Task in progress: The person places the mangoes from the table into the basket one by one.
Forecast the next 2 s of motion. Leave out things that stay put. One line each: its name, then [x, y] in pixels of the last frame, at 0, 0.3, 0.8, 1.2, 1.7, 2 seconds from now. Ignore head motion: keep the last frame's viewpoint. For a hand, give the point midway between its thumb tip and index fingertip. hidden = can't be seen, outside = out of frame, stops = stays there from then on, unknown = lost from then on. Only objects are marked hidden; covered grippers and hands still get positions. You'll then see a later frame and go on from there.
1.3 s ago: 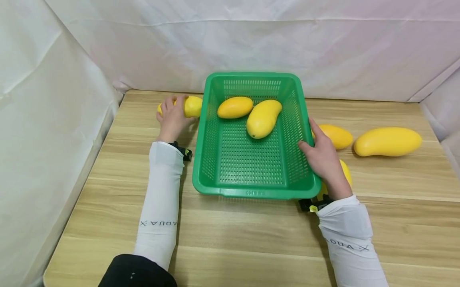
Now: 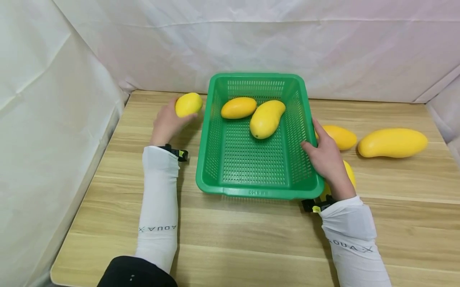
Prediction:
yellow mango: [186, 106] [184, 98] [182, 88] [191, 84] [215, 86] [230, 91]
left hand: [187, 105] [183, 97] [182, 86] [192, 80] [215, 84] [232, 88]

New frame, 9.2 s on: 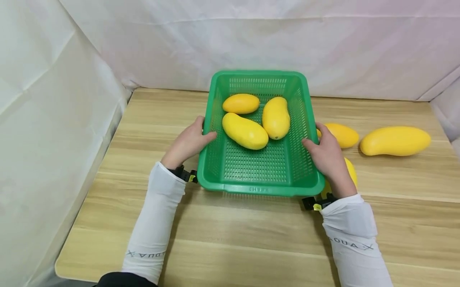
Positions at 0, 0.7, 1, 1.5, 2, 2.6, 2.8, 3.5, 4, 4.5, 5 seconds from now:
yellow mango: [344, 179] [344, 179] [344, 179] [344, 179] [344, 179] [335, 183] [336, 182] [343, 181] [342, 178] [343, 172] [344, 157]
right hand: [310, 128] [311, 127] [311, 127] [314, 130] [342, 151] [339, 168] [340, 168] [340, 176] [340, 174] [347, 161] [349, 150]

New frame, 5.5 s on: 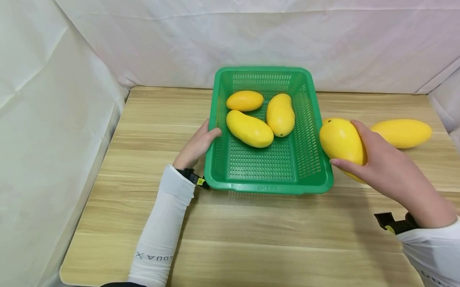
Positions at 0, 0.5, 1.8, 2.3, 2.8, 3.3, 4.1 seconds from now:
yellow mango: [344, 147] [334, 145] [280, 148] [261, 150] [257, 156] [254, 164] [251, 166]
right hand: [345, 140] [328, 142] [271, 142] [253, 146] [246, 154] [244, 164] [236, 161]

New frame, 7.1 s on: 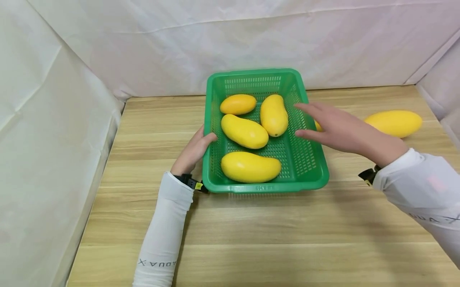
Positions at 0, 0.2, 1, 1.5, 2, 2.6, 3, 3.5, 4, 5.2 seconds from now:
small orange-yellow mango: [331, 126] [331, 126] [331, 126] [334, 125] [332, 125] [332, 129] [335, 129] [331, 117] [318, 121] [285, 135]
right hand: [297, 118] [312, 110] [330, 118] [326, 122] [325, 122] [327, 125] [330, 126] [326, 117] [313, 124] [280, 137]

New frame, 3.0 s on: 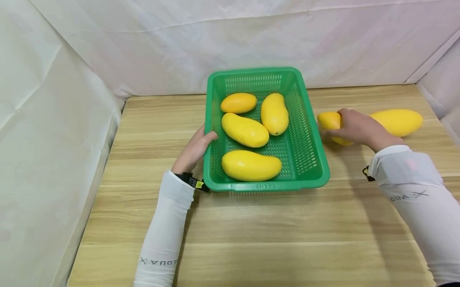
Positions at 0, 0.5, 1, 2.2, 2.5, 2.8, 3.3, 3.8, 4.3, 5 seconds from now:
small orange-yellow mango: [336, 128] [332, 116] [319, 119] [287, 134] [285, 141] [282, 148] [282, 157] [281, 160] stops
right hand: [331, 125] [327, 115] [314, 123] [281, 136] [279, 144] [280, 152] [279, 157] [278, 161] [279, 161] [273, 147]

